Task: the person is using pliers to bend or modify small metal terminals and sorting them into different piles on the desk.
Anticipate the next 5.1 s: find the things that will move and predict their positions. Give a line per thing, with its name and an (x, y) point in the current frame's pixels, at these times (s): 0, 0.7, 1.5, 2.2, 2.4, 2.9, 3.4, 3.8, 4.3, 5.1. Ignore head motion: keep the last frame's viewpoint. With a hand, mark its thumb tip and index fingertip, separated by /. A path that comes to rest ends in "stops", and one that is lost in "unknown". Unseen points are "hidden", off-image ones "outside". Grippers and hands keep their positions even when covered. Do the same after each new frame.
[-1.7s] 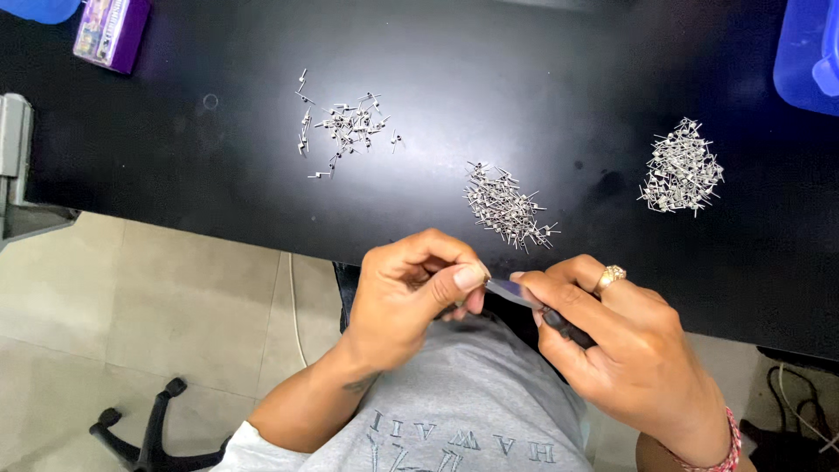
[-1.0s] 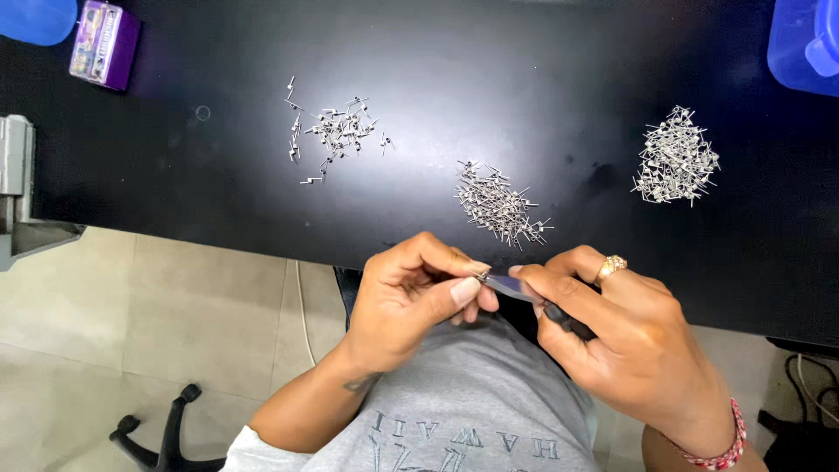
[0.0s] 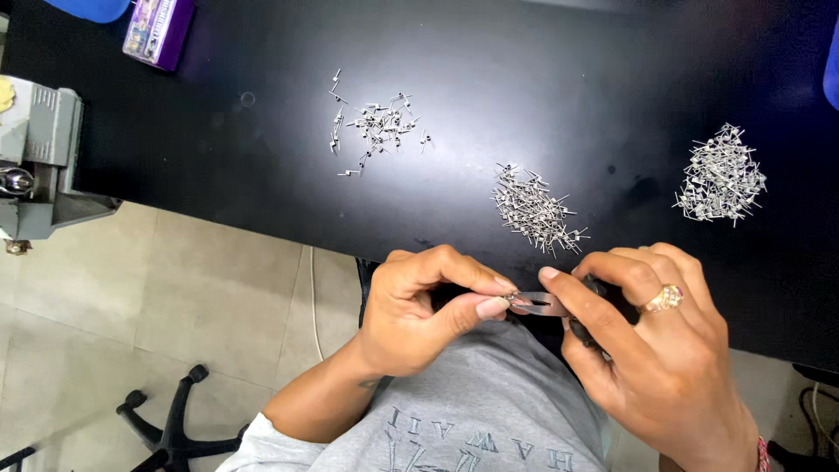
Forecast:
black-handled pliers: (564, 309) (594, 320) (602, 237) (645, 277) (647, 278) (590, 285) (578, 285) (573, 291) (567, 297) (574, 321)
small black-handled pin tool: (465, 295) (410, 304) (465, 240) (528, 284) (532, 277) (499, 282) (494, 268) (475, 263) (466, 269) (480, 332)
small metal spring terminal: (510, 300) (447, 314) hidden hidden hidden hidden hidden hidden hidden hidden
small metal spring terminal: hidden hidden hidden (573, 278) (573, 273) (529, 241) (526, 246) (518, 252) (515, 255) (517, 291)
left hand: (502, 302)/(500, 292) (443, 303)/(443, 293) (473, 253)/(482, 218) (558, 286)/(556, 277) (556, 279)/(558, 259) (513, 254)/(518, 246) (522, 268)/(535, 242) (512, 264)/(510, 239) (504, 259)/(502, 256) (512, 306)/(490, 296)
right hand: (574, 305)/(551, 279) (598, 316)/(588, 295) (628, 245)/(596, 224) (585, 282)/(612, 269) (584, 283)/(607, 263) (588, 283)/(571, 253) (575, 290)/(563, 257) (567, 299)/(553, 259) (563, 303)/(549, 268) (571, 318)/(547, 291)

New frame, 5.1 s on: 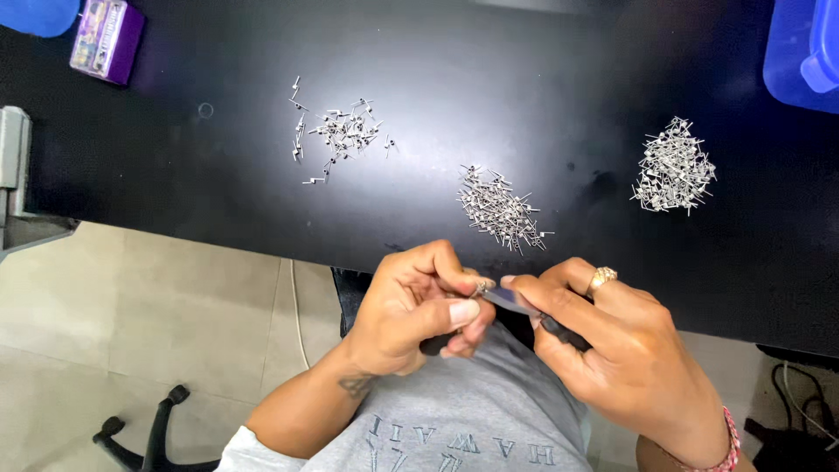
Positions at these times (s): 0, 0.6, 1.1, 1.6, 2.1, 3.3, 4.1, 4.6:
black-handled pliers: (537, 316) (549, 308) (530, 323) (526, 360) (586, 289) (587, 292) (539, 288) (542, 295)
small black-handled pin tool: (446, 333) (441, 299) (428, 304) (407, 355) (358, 260) (487, 295) (463, 293) (446, 279)
small metal spring terminal: (481, 290) (476, 281) (479, 309) (438, 376) hidden hidden hidden hidden
small metal spring terminal: hidden hidden hidden hidden hidden (525, 288) (487, 262) (489, 258)
left hand: (475, 305)/(455, 297) (477, 290)/(475, 245) (471, 310)/(463, 309) (437, 367)/(435, 345) (399, 249)/(396, 234) (515, 295)/(518, 262) (472, 270)/(483, 265) (486, 273)/(490, 247)
right hand: (535, 313)/(510, 288) (554, 307)/(531, 278) (542, 307)/(510, 291) (539, 340)/(505, 326) (589, 290)/(572, 267) (539, 293)/(555, 282) (540, 291)/(521, 263) (543, 304)/(527, 270)

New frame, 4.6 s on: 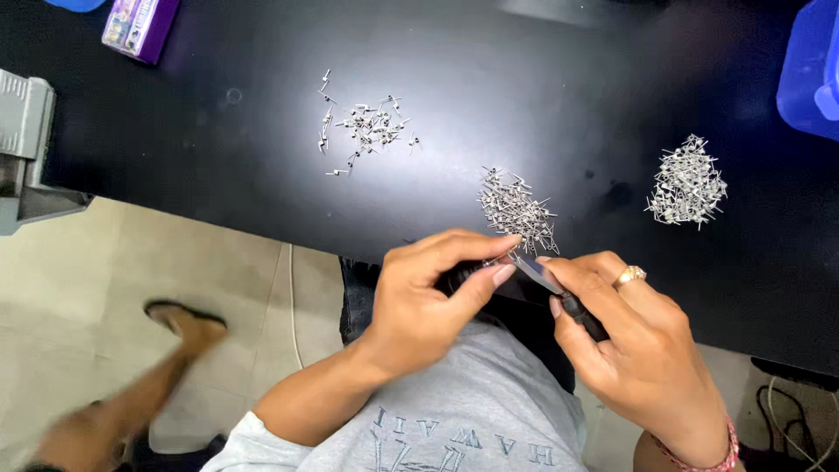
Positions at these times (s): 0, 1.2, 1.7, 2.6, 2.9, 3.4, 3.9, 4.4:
black-handled pliers: (560, 292) (550, 321) (563, 312) (559, 254) (599, 242) (645, 243) (658, 252) (634, 276)
small black-handled pin tool: (469, 271) (471, 318) (475, 305) (440, 238) (482, 269) (496, 266) (509, 272) (523, 286)
small metal spring terminal: (511, 254) (499, 298) (501, 285) hidden hidden hidden hidden hidden
left hand: (508, 267)/(514, 243) (494, 287)/(522, 274) (485, 289)/(493, 288) (447, 251)/(458, 211) (505, 271)/(526, 252) (519, 268)/(540, 249) (530, 272)/(550, 255) (546, 290)/(557, 263)
right hand: (560, 302)/(546, 268) (549, 314)/(526, 297) (568, 308)/(547, 288) (567, 259)/(552, 245) (605, 250)/(594, 227) (642, 248)/(634, 232) (629, 254)/(636, 232) (577, 284)/(598, 269)

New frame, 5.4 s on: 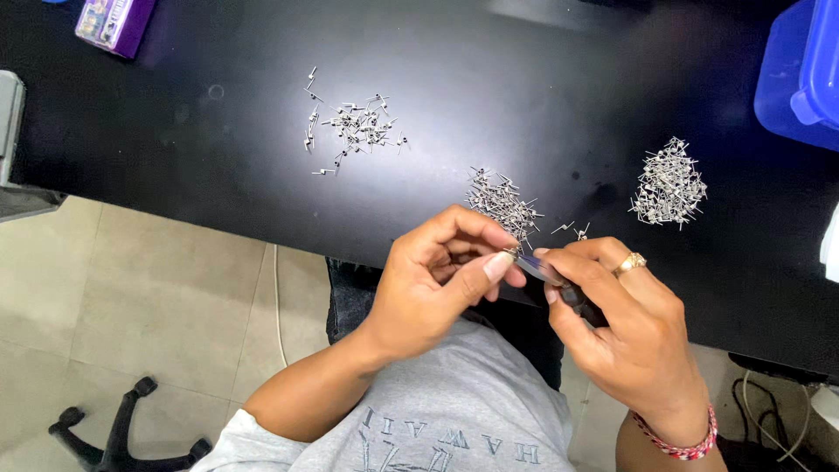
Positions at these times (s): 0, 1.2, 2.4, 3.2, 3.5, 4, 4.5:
black-handled pliers: (564, 287) (567, 301) (551, 302) (536, 309) (530, 326) (551, 327) (536, 336)
small black-handled pin tool: (485, 278) (482, 292) (452, 289) (463, 302) (456, 317) (444, 303) (434, 321)
small metal spring terminal: (516, 252) (509, 264) (477, 262) (488, 281) (480, 303) (476, 311) (475, 339)
left hand: (505, 261)/(507, 247) (495, 269)/(505, 261) (461, 263)/(472, 262) (481, 274)/(477, 282) (475, 290)/(495, 278) (476, 317)/(474, 269) (469, 332)/(467, 324)
right hand: (554, 285)/(545, 262) (564, 299)/(548, 271) (556, 299)/(535, 269) (535, 306)/(516, 281) (537, 316)/(512, 296) (561, 321)/(536, 293) (530, 333)/(513, 310)

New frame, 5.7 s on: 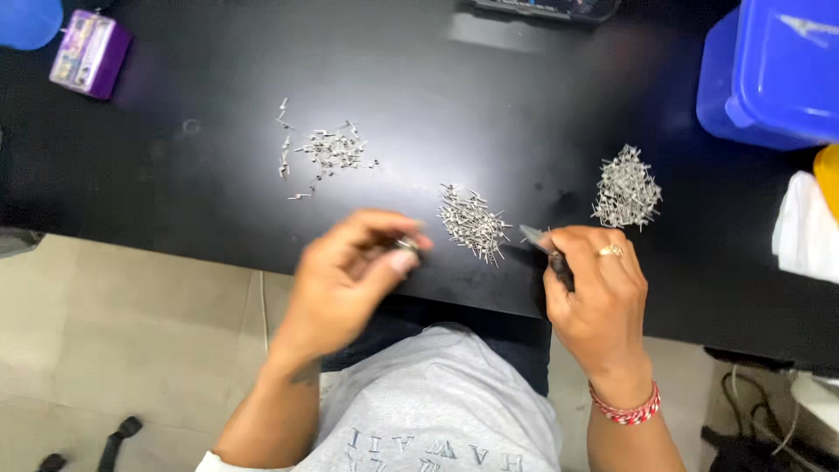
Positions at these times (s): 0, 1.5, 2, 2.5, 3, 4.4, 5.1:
black-handled pliers: (553, 256) (534, 288) (524, 288) (523, 299) (525, 309) (512, 340) (535, 308)
small black-handled pin tool: (399, 245) (447, 293) (425, 279) (431, 300) (453, 305) (400, 334) (430, 303)
small metal spring terminal: hidden (478, 256) (479, 261) (474, 269) (473, 281) (444, 348) (452, 272)
left hand: (410, 259)/(415, 232) (460, 263)/(469, 259) (467, 263)/(465, 256) (462, 278)/(460, 266) (461, 283)/(468, 281) (438, 341)/(437, 333) (439, 279)/(447, 273)
right hand: (568, 260)/(549, 245) (530, 291)/(513, 261) (518, 286)/(504, 264) (522, 299)/(501, 271) (522, 306)/(505, 287) (502, 338)/(486, 313) (537, 309)/(513, 280)

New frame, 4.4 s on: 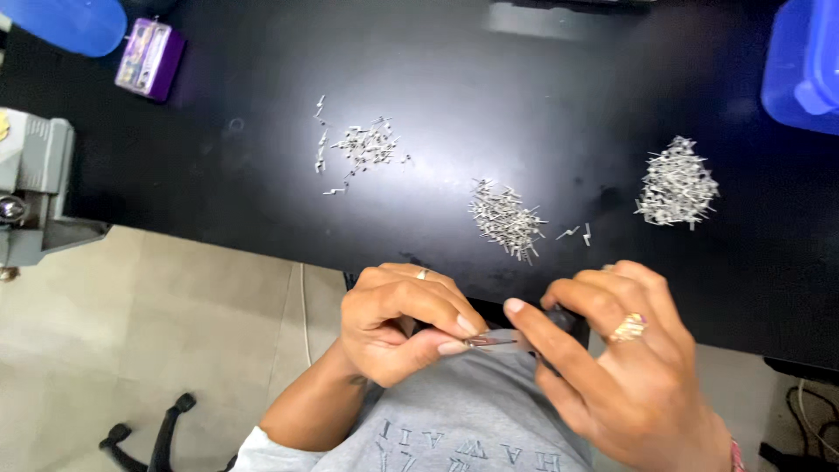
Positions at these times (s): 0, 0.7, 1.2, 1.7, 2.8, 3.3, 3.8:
black-handled pliers: (543, 338) (569, 306) (545, 298) (536, 316) (633, 291) (583, 246) (625, 283)
small black-handled pin tool: (426, 326) (458, 297) (467, 309) (459, 311) (401, 282) (377, 227) (502, 303)
small metal spring terminal: (471, 342) (480, 266) (496, 278) (487, 285) hidden hidden hidden
small metal spring terminal: (587, 235) (587, 235) (587, 235) (587, 235) (587, 235) (574, 260) (560, 287)
left hand: (464, 335)/(463, 327) (467, 273)/(476, 267) (480, 280)/(493, 280) (477, 275)/(475, 287) (422, 262)/(427, 256) (383, 232)/(382, 202) (526, 302)/(539, 281)
right hand: (532, 335)/(515, 309) (571, 307)/(546, 276) (553, 300)/(528, 275) (544, 320)/(514, 287) (623, 296)/(619, 281) (594, 248)/(579, 236) (570, 287)/(592, 276)

